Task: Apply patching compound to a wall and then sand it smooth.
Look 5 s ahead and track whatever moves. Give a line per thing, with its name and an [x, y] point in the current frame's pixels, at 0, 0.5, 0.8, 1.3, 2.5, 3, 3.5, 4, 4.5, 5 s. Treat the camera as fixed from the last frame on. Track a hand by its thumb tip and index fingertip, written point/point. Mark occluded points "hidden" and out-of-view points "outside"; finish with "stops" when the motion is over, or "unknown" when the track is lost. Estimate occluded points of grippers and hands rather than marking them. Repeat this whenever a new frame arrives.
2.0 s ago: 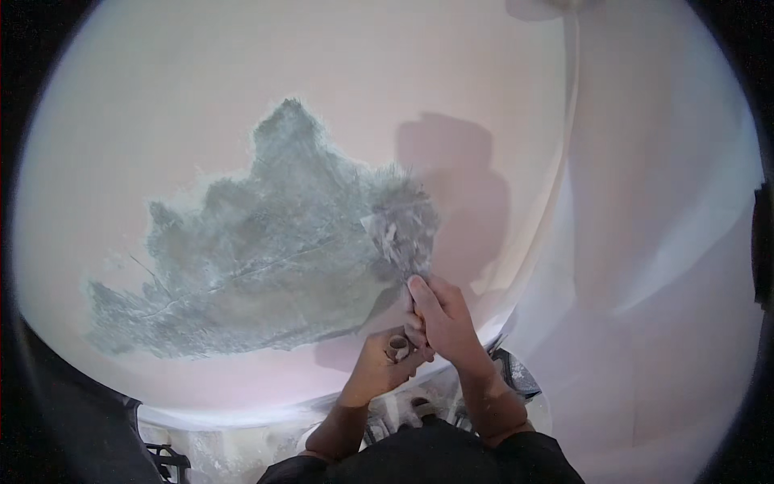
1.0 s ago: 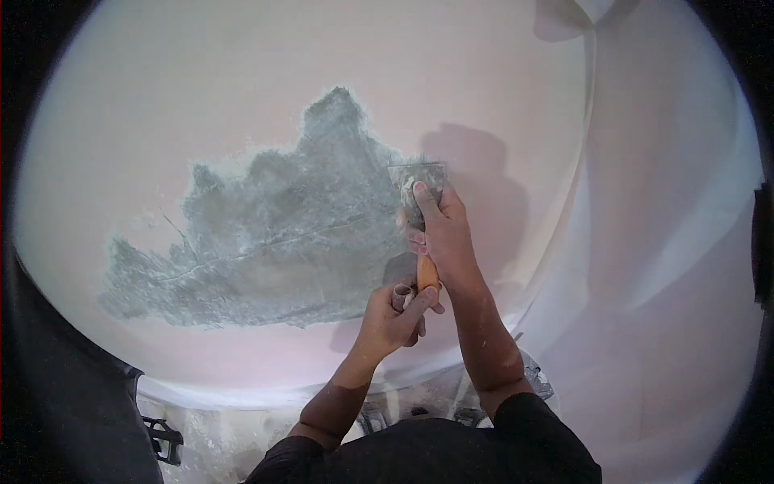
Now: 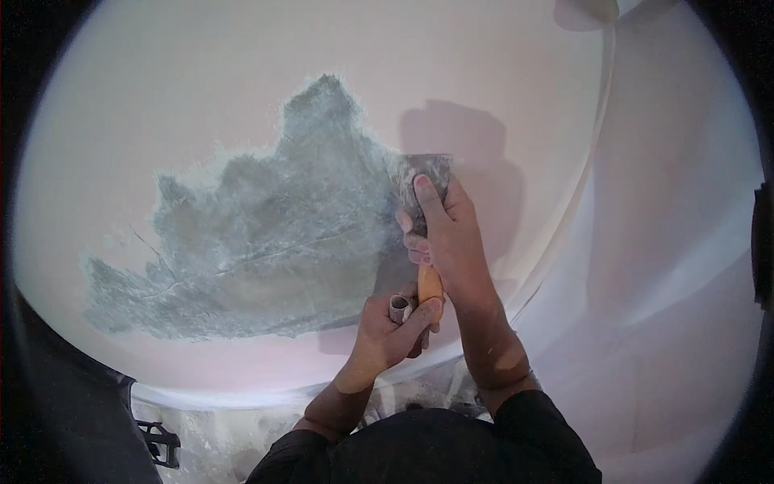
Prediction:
putty knife with orange handle: [426, 218] [425, 222] [427, 222] [431, 223] [430, 224] [430, 229] [397, 240] [383, 229] [382, 236] [387, 243]
rolled sandpaper and small brown-handled scraper: [400, 309] [402, 308] [401, 310] [405, 310] [405, 305] [411, 312] [396, 311] [377, 316] stops
left hand: [436, 299]/[437, 308] [435, 300]/[435, 311] [436, 303]/[438, 309] [437, 303]/[438, 311] [438, 301]/[440, 307] [442, 305]/[444, 311] [423, 307]/[424, 303] [400, 295]/[410, 304] stops
right hand: [422, 184]/[412, 192] [423, 184]/[411, 192] [425, 180]/[411, 188] [427, 183]/[418, 194] [425, 188]/[416, 199] [421, 189]/[415, 200] [398, 213]/[383, 220] [381, 192]/[372, 211] [380, 200]/[375, 220] [383, 203]/[377, 224]

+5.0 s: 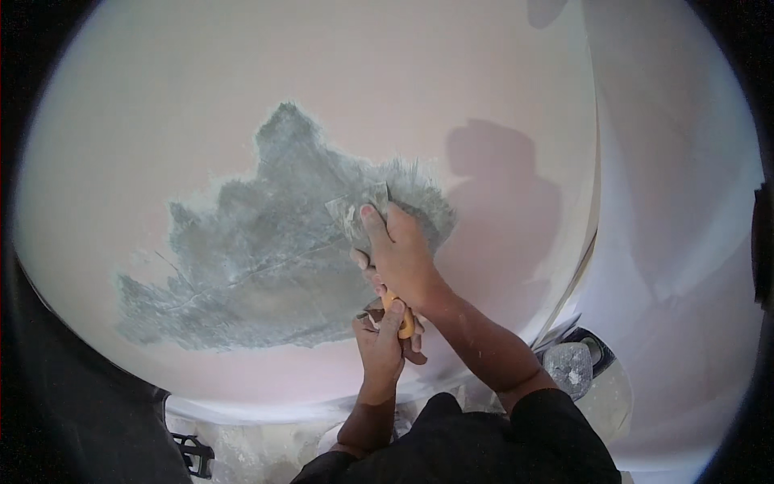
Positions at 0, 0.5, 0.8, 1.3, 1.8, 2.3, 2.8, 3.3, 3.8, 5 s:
putty knife with orange handle: [374, 246] [374, 236] [367, 226] [365, 224] [364, 224] [369, 232] [370, 226] [372, 231] [368, 231] [361, 221]
rolled sandpaper and small brown-handled scraper: [374, 319] [371, 312] [363, 307] [359, 304] [359, 307] [366, 309] [370, 310] [373, 315] [371, 317] [356, 305]
left hand: [394, 299]/[406, 309] [393, 290]/[404, 301] [384, 283]/[394, 297] [382, 283]/[394, 300] [380, 284]/[394, 301] [386, 287]/[393, 297] [389, 292]/[387, 299] [392, 291]/[389, 294] [389, 292]/[382, 295] [376, 282]/[380, 294]
right hand: [364, 207]/[363, 228] [361, 196]/[363, 219] [360, 192]/[359, 215] [359, 185]/[363, 214] [356, 190]/[357, 215] [363, 204]/[361, 233] [367, 206]/[373, 227] [364, 208]/[365, 233] [359, 207]/[368, 230] [356, 202]/[359, 224]

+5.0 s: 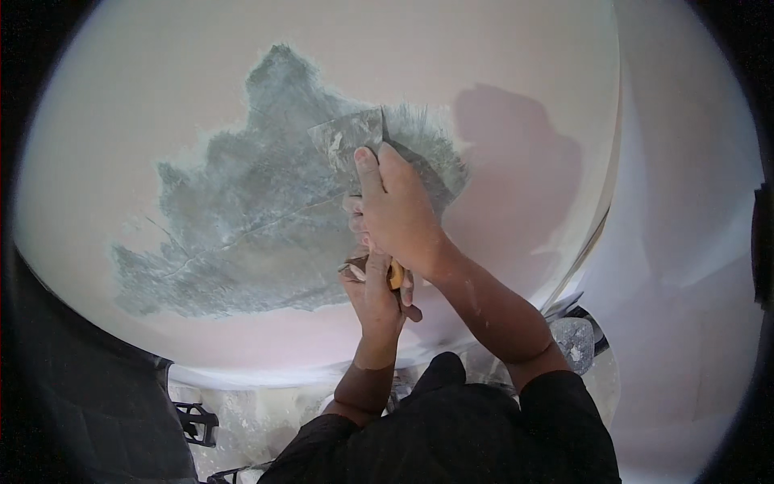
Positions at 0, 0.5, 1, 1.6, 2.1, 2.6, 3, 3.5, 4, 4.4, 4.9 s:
putty knife with orange handle: [364, 177] [375, 188] [372, 180] [381, 173] [389, 173] [390, 171] [401, 181] [399, 172] [399, 174] [407, 180] [412, 179]
rolled sandpaper and small brown-handled scraper: [357, 269] [373, 279] [371, 278] [372, 270] [385, 271] [387, 268] [398, 270] [402, 267] [397, 269] [404, 269] [413, 268]
left hand: [379, 244]/[384, 257] [392, 254]/[401, 271] [388, 248]/[398, 273] [396, 244]/[404, 270] [408, 240]/[417, 267] [409, 241]/[420, 266] [416, 244]/[426, 267] [422, 241]/[432, 265] [419, 240]/[430, 268] [426, 242]/[432, 270] [431, 241]/[439, 254]
right hand: [358, 155]/[362, 180] [371, 166]/[374, 192] [370, 158]/[373, 183] [381, 153]/[385, 182] [390, 153]/[396, 177] [392, 152]/[400, 181] [399, 157]/[404, 182] [399, 148]/[406, 176] [395, 153]/[401, 182] [405, 154]/[409, 184] [409, 152]/[409, 181]

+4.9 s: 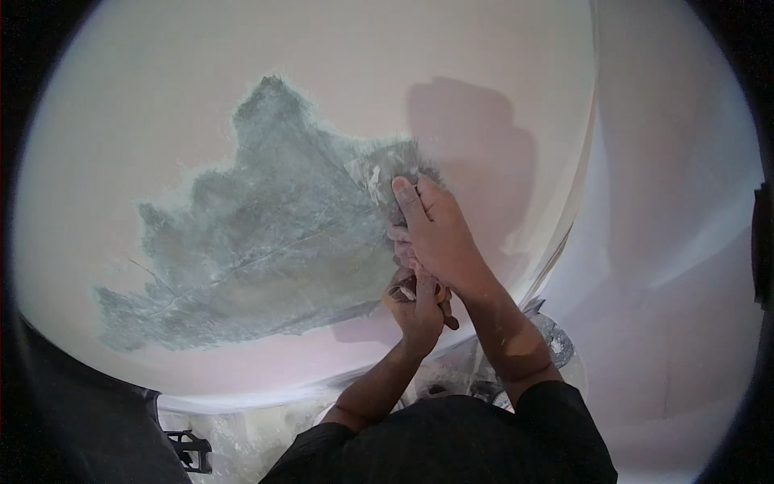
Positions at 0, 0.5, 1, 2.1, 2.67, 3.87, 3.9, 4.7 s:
putty knife with orange handle: [400, 206] [395, 184] [359, 208] [359, 215] [357, 210] [354, 203] [354, 203] [360, 209]
rolled sandpaper and small brown-handled scraper: [405, 290] [396, 279] [373, 300] [370, 303] [372, 300] [362, 294] [362, 295] [369, 297]
left hand: [420, 263]/[428, 275] [413, 252]/[426, 274] [385, 273]/[401, 291] [386, 276]/[402, 276] [384, 268]/[400, 274] [380, 266]/[393, 273] [380, 267]/[393, 273] [385, 266]/[399, 262]
right hand: [399, 181]/[398, 209] [390, 166]/[393, 193] [356, 192]/[364, 217] [370, 176]/[362, 208] [362, 164]/[347, 200] [361, 161]/[349, 203] [362, 161]/[347, 201] [363, 161]/[367, 211]

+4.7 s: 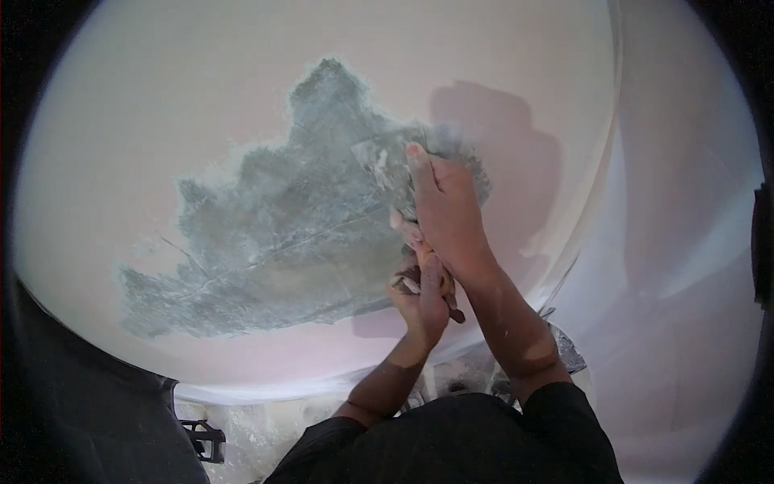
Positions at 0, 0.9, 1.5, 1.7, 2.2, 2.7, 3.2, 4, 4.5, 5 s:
left hand: [426, 252]/[438, 249] [430, 257]/[442, 273] [432, 249]/[444, 266] [429, 245]/[444, 263] [429, 242]/[441, 262] [428, 248]/[439, 267] [421, 241]/[431, 259] [429, 252]/[440, 263] stops
right hand: [409, 149]/[411, 196] [410, 162]/[411, 201] [411, 147]/[414, 195] [407, 138]/[408, 189] [401, 141]/[406, 192] [405, 149]/[411, 195] [405, 143]/[396, 186] [410, 142]/[405, 190] [406, 143]/[401, 187] [408, 140]/[408, 191]

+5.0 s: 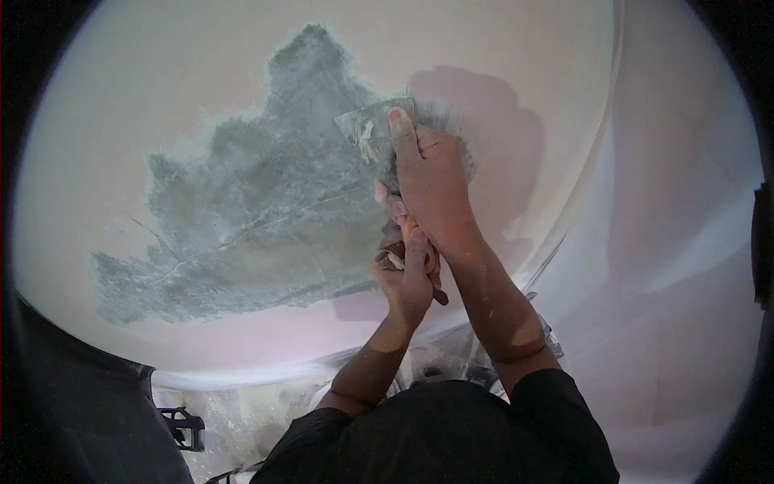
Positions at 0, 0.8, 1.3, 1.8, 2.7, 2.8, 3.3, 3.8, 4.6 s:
rolled sandpaper and small brown-handled scraper: [393, 258] [390, 247] [391, 248] [384, 251] [376, 251] [377, 255] [384, 258] [390, 260] [397, 262]
left hand: [413, 228]/[424, 246] [410, 216]/[423, 233] [410, 212]/[427, 232] [405, 220]/[419, 243] [400, 220]/[413, 241] [403, 227]/[416, 243] [409, 229]/[422, 245] [417, 223]/[433, 243] [421, 229]/[434, 252]
right hand: [394, 113]/[391, 167] [395, 104]/[389, 159] [391, 100]/[392, 160] [390, 108]/[386, 158] [386, 118]/[379, 153] [386, 120]/[380, 159] [383, 119]/[377, 157] [387, 116]/[380, 151] [392, 122]/[387, 158]

